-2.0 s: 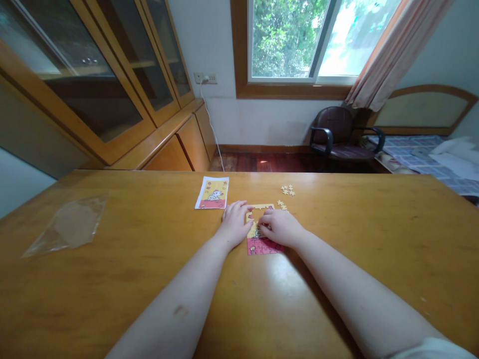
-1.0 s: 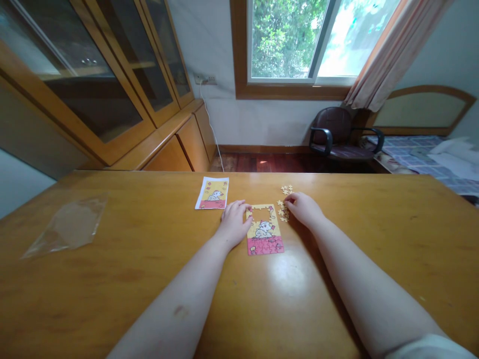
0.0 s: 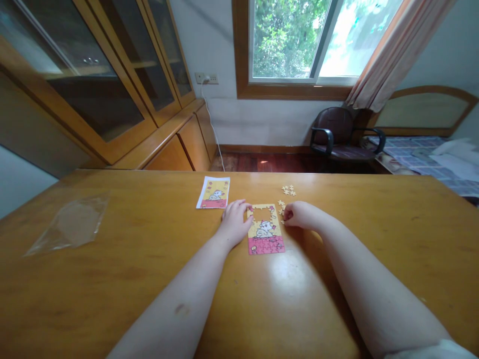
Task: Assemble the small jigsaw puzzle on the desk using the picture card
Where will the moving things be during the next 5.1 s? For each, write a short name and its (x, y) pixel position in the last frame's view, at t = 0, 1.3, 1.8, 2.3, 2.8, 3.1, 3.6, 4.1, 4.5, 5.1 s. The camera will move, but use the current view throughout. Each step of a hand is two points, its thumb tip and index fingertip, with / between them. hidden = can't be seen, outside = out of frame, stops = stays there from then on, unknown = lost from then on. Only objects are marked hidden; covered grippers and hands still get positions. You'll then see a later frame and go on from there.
small yellow jigsaw piece: (284, 218) (279, 217) (271, 221) (267, 222) (263, 220) stops
left hand: (250, 217)/(251, 209) (250, 217)/(251, 209) (251, 217)/(252, 209) (256, 223)/(257, 219) (261, 233)/(261, 220) (258, 226)/(261, 226) (258, 225)/(260, 225) stops
right hand: (288, 224)/(287, 222) (284, 222)/(279, 220) (273, 227)/(270, 228) (273, 231)/(271, 230) (267, 224)/(265, 225) (270, 219)/(274, 229) (268, 218)/(272, 227) stops

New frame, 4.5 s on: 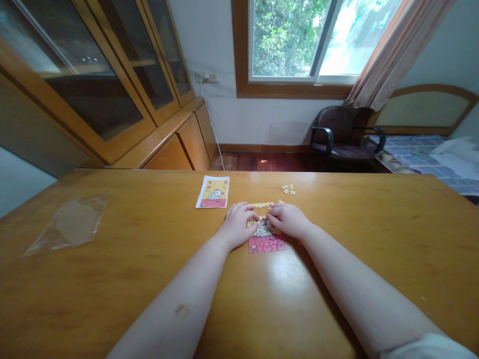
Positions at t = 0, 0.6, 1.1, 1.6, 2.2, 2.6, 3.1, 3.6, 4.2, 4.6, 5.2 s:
left hand: (257, 224)/(258, 223) (257, 223)/(258, 221) (257, 224)/(259, 222) (263, 235)/(258, 207) (262, 234)/(257, 206) (262, 232)/(258, 207) (263, 229)/(257, 206) (262, 228)/(257, 206) stops
right hand: (267, 216)/(272, 225) (266, 216)/(271, 224) (266, 215)/(271, 224) (296, 210)/(296, 210) (287, 206)/(286, 207) (285, 210)/(287, 211) (287, 213)/(285, 208) (287, 212)/(290, 209) (289, 213)/(290, 211) (289, 211)/(291, 208) (295, 213)/(293, 211)

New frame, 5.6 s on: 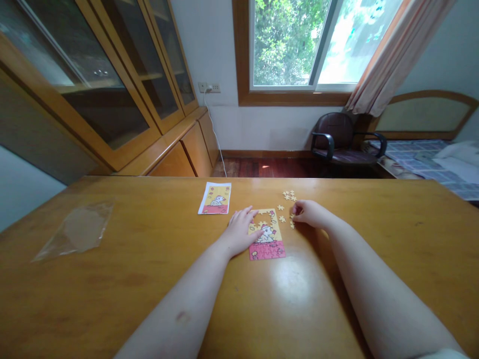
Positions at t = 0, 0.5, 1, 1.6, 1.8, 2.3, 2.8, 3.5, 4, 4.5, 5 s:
small yellow jigsaw piece: (292, 215) (278, 220) (271, 221) (271, 222) stops
left hand: (262, 231)/(257, 211) (263, 239)/(260, 214) (263, 241)/(261, 219) (263, 241)/(262, 223) unknown
right hand: (296, 220)/(294, 216) (280, 225)/(278, 224) (275, 225)/(272, 223) (274, 227)/(274, 225) (273, 224)/(272, 223) (273, 223)/(271, 224) (273, 223)/(269, 228) (294, 211)/(292, 213) (295, 224)/(294, 222) (294, 213)/(291, 214) (296, 220)/(292, 218)

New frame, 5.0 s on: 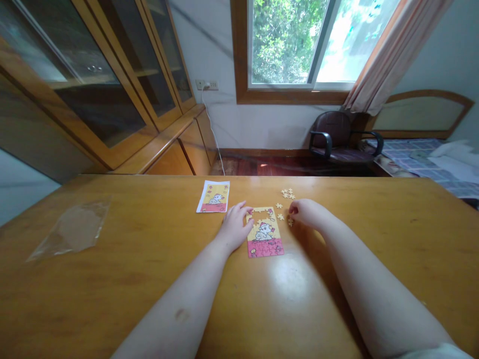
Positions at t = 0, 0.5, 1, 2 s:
small yellow jigsaw piece: (290, 221) (289, 221) (287, 221) (267, 221)
right hand: (294, 218)/(291, 216) (293, 227)/(291, 224) (293, 229)/(289, 225) (270, 223)/(268, 224)

